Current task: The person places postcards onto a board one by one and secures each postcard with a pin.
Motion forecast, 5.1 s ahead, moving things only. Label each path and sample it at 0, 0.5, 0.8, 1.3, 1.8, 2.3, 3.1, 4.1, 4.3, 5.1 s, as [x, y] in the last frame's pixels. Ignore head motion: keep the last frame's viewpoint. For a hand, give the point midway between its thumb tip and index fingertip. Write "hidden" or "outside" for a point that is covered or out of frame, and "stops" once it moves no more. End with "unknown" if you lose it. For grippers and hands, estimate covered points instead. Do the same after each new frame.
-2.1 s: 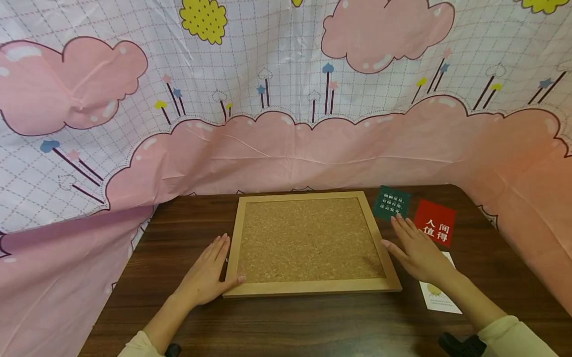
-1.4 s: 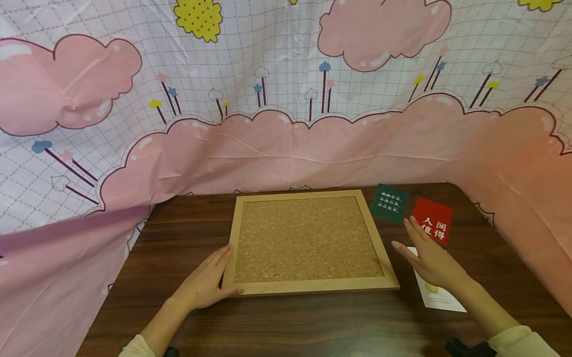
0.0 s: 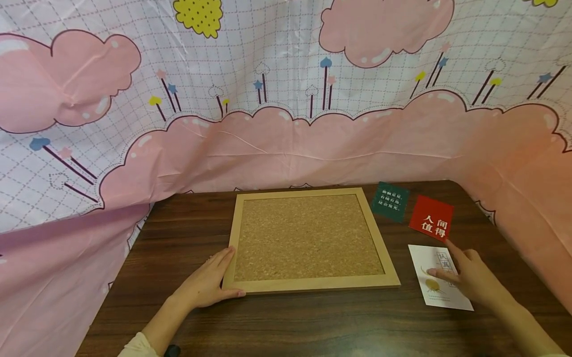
white postcard with gold moon design: [440, 277] [440, 277] [440, 276] [439, 275] [440, 277] [439, 277] [435, 273] [437, 273] [437, 272] [440, 255]
right hand: [439, 253] [435, 264] [434, 269] [434, 268] [436, 265] [438, 266] [437, 266] [439, 262] [440, 259] [448, 236]

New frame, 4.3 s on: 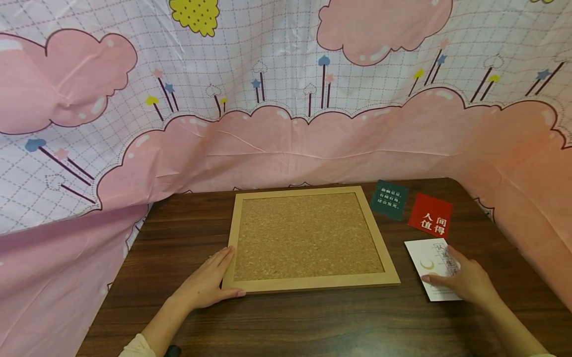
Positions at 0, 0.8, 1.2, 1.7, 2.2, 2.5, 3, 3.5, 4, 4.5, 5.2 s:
white postcard with gold moon design: [436, 270] [439, 253] [436, 232] [421, 210] [402, 195] [395, 187] [386, 178] [377, 177] [369, 183] [361, 191] [343, 205]
right hand: [440, 257] [447, 234] [446, 216] [434, 194] [419, 180] [413, 173] [404, 166] [396, 165] [387, 174] [378, 184] [356, 199]

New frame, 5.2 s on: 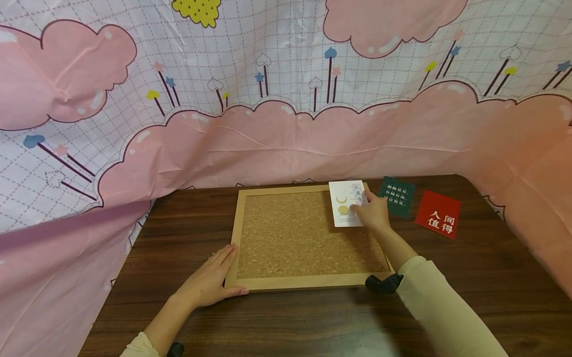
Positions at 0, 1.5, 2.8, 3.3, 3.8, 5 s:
right hand: [362, 197] [352, 206] [351, 207] [352, 208] [353, 207] [355, 204]

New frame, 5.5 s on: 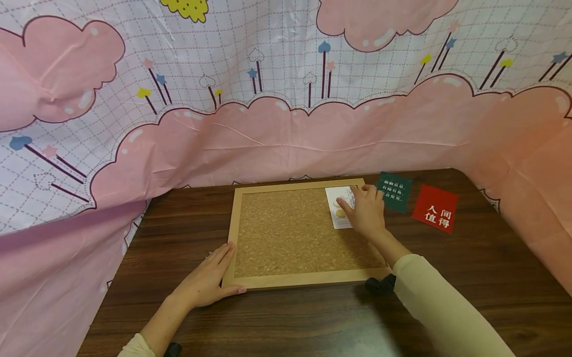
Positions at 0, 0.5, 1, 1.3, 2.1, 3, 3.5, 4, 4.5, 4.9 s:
right hand: [348, 192] [356, 175] [371, 165] [374, 173] [379, 209] [374, 239] [380, 247] [382, 254] stops

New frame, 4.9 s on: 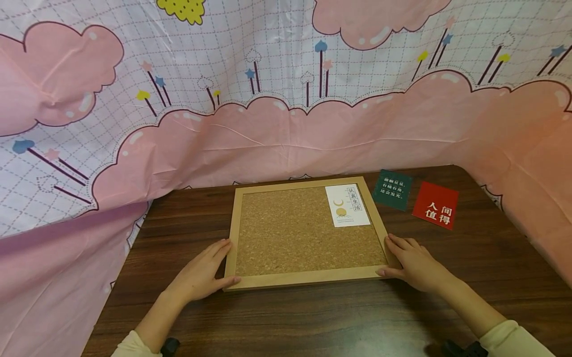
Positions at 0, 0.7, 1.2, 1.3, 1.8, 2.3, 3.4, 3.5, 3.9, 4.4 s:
left hand: [241, 257] [211, 242] [200, 244] [200, 244] [204, 248] [207, 252] [211, 255] stops

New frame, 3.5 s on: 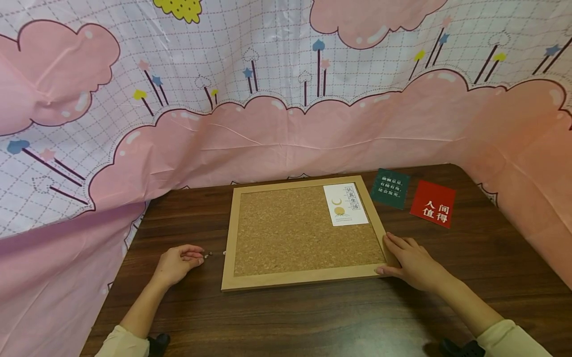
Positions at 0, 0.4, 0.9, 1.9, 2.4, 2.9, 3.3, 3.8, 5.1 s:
small white push pin: [206, 256] [206, 256] [206, 255] [205, 255] [206, 255] [205, 254] [204, 250] [209, 238] [227, 222]
left hand: [209, 254] [210, 253] [211, 253] [212, 252] [212, 252] [211, 252] [210, 247] [216, 235] [232, 222]

